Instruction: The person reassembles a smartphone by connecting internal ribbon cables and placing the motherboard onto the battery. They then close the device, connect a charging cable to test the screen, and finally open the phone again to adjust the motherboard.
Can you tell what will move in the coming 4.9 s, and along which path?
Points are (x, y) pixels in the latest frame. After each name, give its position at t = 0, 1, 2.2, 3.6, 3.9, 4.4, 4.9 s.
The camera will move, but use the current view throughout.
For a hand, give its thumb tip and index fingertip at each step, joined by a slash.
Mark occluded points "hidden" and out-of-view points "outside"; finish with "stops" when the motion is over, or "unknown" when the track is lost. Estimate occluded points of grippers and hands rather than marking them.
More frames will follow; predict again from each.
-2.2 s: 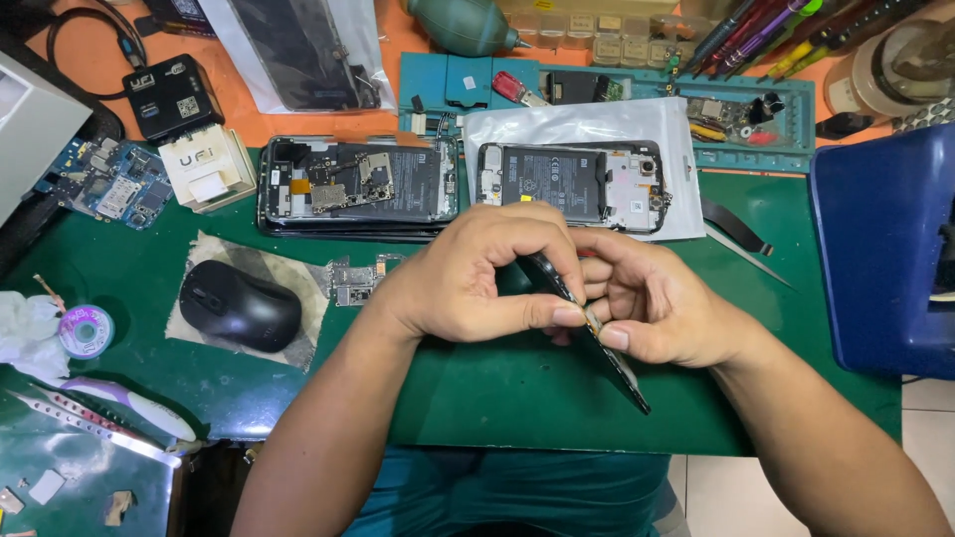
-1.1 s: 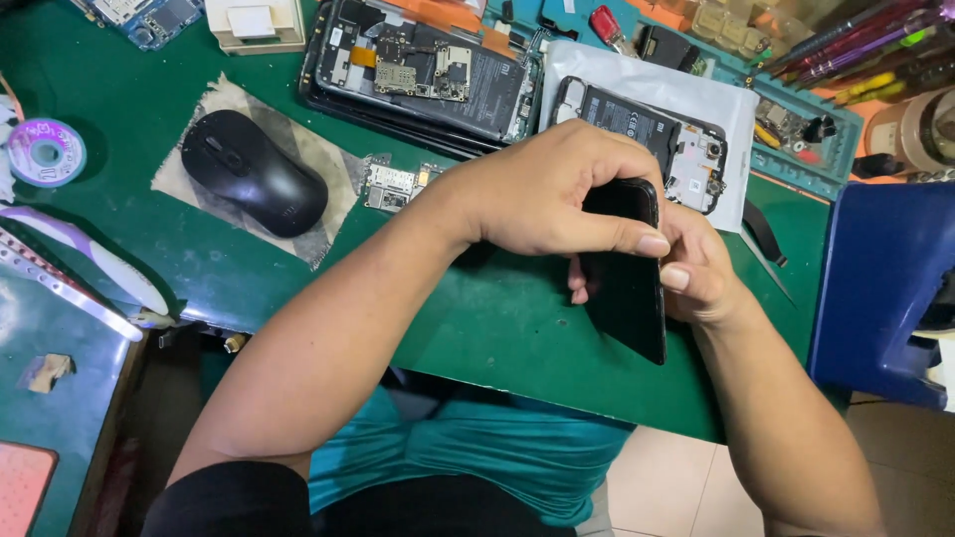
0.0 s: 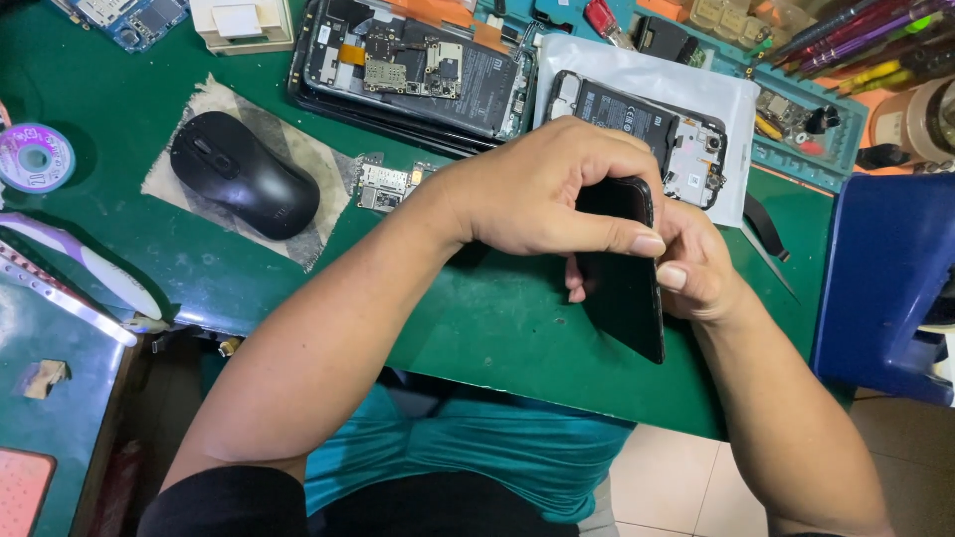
black smartphone with open back: (624, 270) (623, 269) (623, 269) (695, 175) (723, 169) (668, 164) (641, 151)
left hand: (659, 252)/(654, 238) (658, 248)/(655, 237) (659, 254)/(654, 238) (646, 51)/outside (696, 192)/(698, 21) (659, 180)/(696, 190) (627, 175)/(666, 178)
right hand: (658, 269)/(590, 241) (659, 270)/(595, 242) (659, 269)/(594, 257) (866, 207)/(676, 149) (795, 239)/(699, 141) (832, 326)/(892, 254) (878, 357)/(905, 360)

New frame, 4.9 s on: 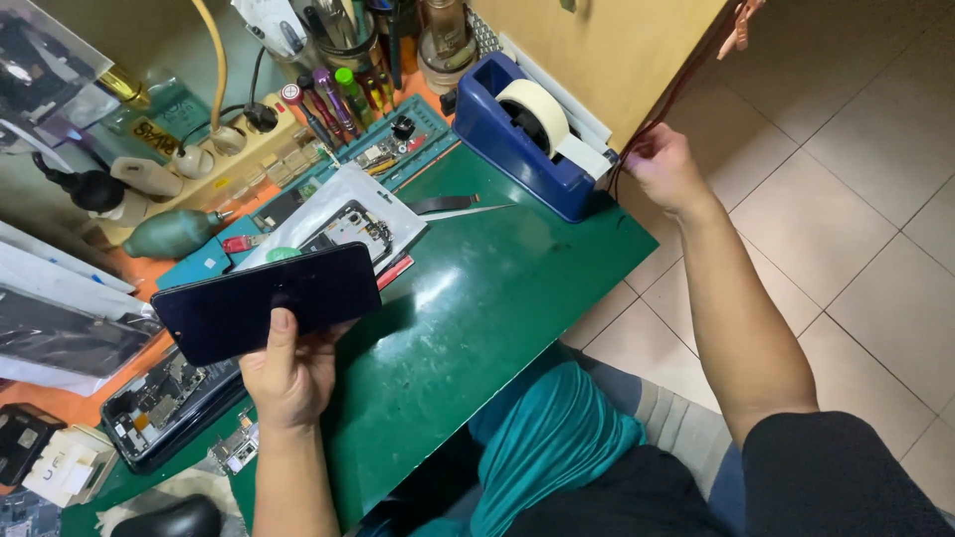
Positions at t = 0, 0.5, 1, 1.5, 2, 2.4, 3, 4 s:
black smartphone with open back: (269, 303) (252, 300) (225, 314) (255, 307) (276, 308) (266, 309) stops
braided multi-plug charging cable with blue-lit meter: (624, 161) (755, 119) (558, 168) (463, 153) (488, 162) (504, 176) (503, 174) (503, 193)
left hand: (285, 312)/(297, 294) (265, 311)/(262, 275) (227, 321)/(223, 295) (265, 321)/(246, 289) (293, 328)/(271, 291) (293, 322)/(265, 282) (312, 316)/(287, 289) (304, 309)/(280, 281)
right hand: (608, 154)/(618, 138) (727, 203)/(687, 234) (455, 212)/(417, 260) (350, 266)/(325, 248) (349, 276)/(355, 264) (351, 252)/(359, 256) (353, 241)/(357, 242) (353, 272)/(356, 275)

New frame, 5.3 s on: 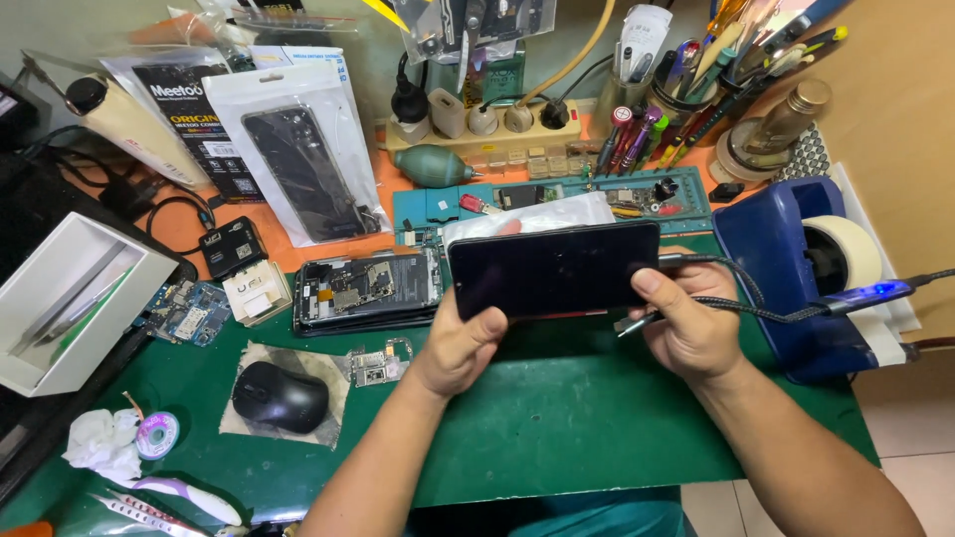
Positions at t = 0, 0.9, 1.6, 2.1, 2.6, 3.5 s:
left hand: (506, 306)/(514, 230) (515, 295)/(507, 277) (522, 297)/(510, 271) (519, 297)/(508, 272) (527, 305)/(512, 277) (527, 307)/(511, 283)

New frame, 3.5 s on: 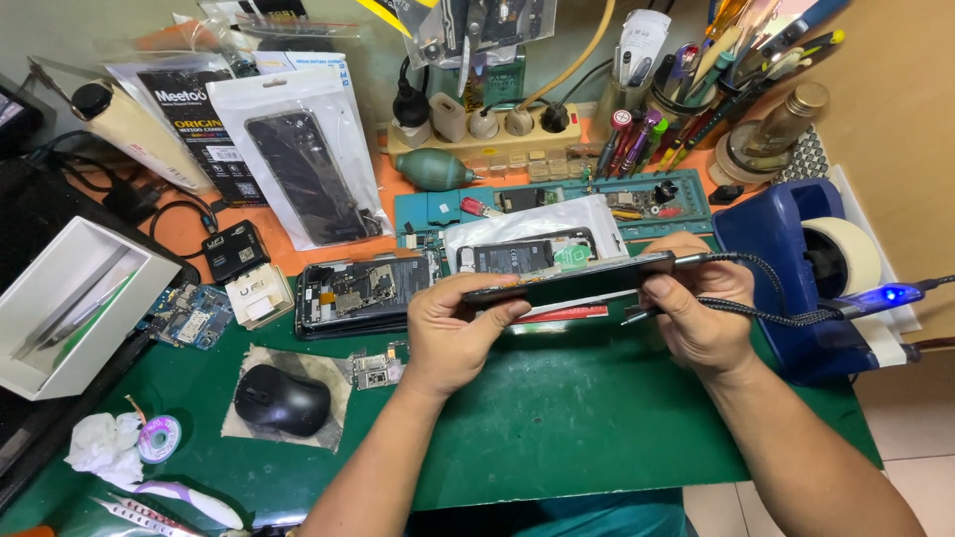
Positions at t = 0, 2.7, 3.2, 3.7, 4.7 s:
black smartphone with open back: (569, 280) hidden hidden (653, 375) (548, 276)
braided multi-plug charging cable with blue-lit meter: (861, 303) hidden hidden hidden (847, 281)

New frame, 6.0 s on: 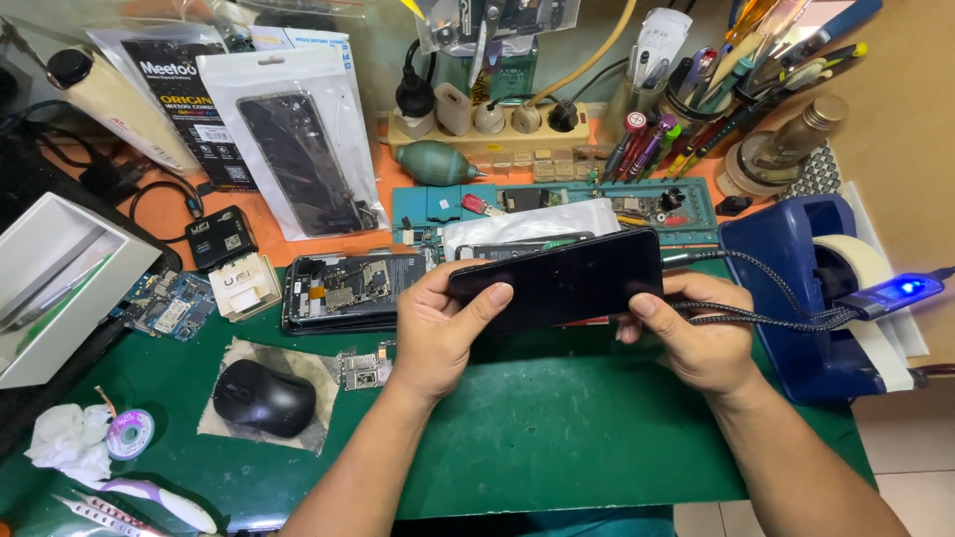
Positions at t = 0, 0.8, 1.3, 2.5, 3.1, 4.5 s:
black smartphone with open back: (555, 280) (541, 290) (614, 334) (386, 265) (435, 267) (511, 284)
braided multi-plug charging cable with blue-lit meter: (876, 298) (869, 344) outside (908, 384) (863, 343) (816, 305)
left hand: (503, 289)/(493, 267) (494, 291)/(480, 267) (590, 327)/(583, 272) (19, 315)/(156, 43) (256, 91)/(487, 60) (496, 145)/(584, 145)
right hand: (629, 296)/(626, 304) (624, 302)/(614, 277) outside (608, 354)/(621, 315) (558, 464)/(686, 474) (557, 398)/(641, 411)

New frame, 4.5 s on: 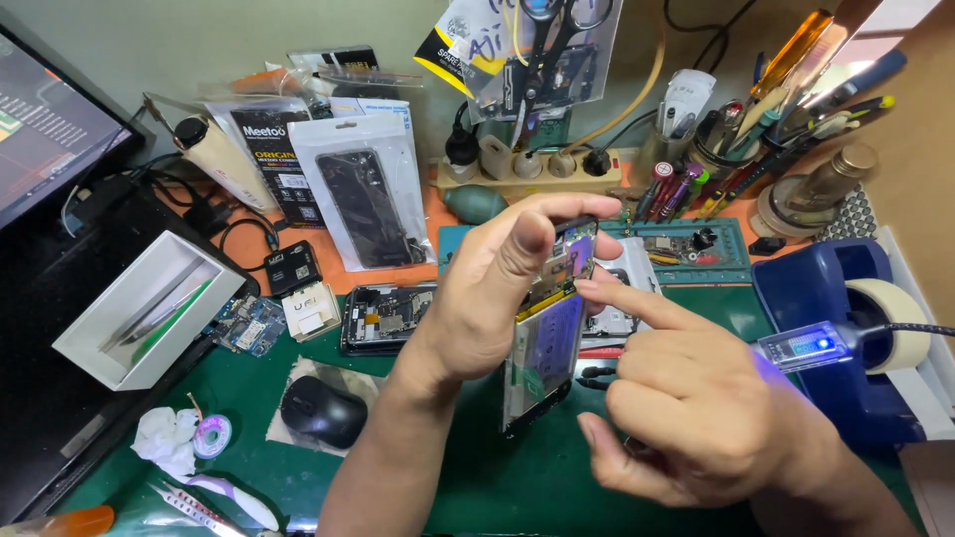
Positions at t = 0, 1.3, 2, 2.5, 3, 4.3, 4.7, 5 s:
black smartphone with open back: (548, 324) (437, 241) (426, 248) (407, 264) (399, 265) (424, 274) (535, 227) (529, 246)
braided multi-plug charging cable with blue-lit meter: (798, 351) (799, 350) (798, 347) (794, 351) (787, 352) (778, 344) (864, 354) (861, 355)
left hand: (537, 224)/(610, 210) (256, 192)/(340, 128) (220, 225)/(321, 132) (186, 255)/(296, 148) (171, 259)/(285, 149) (220, 276)/(321, 167) (435, 266)/(384, 150) (428, 256)/(361, 154)
right hand: (584, 418)/(655, 433) (574, 334)/(603, 299) (561, 328)/(588, 306) (558, 337)/(584, 315) (552, 343)/(577, 317) (551, 352)/(563, 280) (656, 322)/(649, 283) (645, 330)/(632, 309)

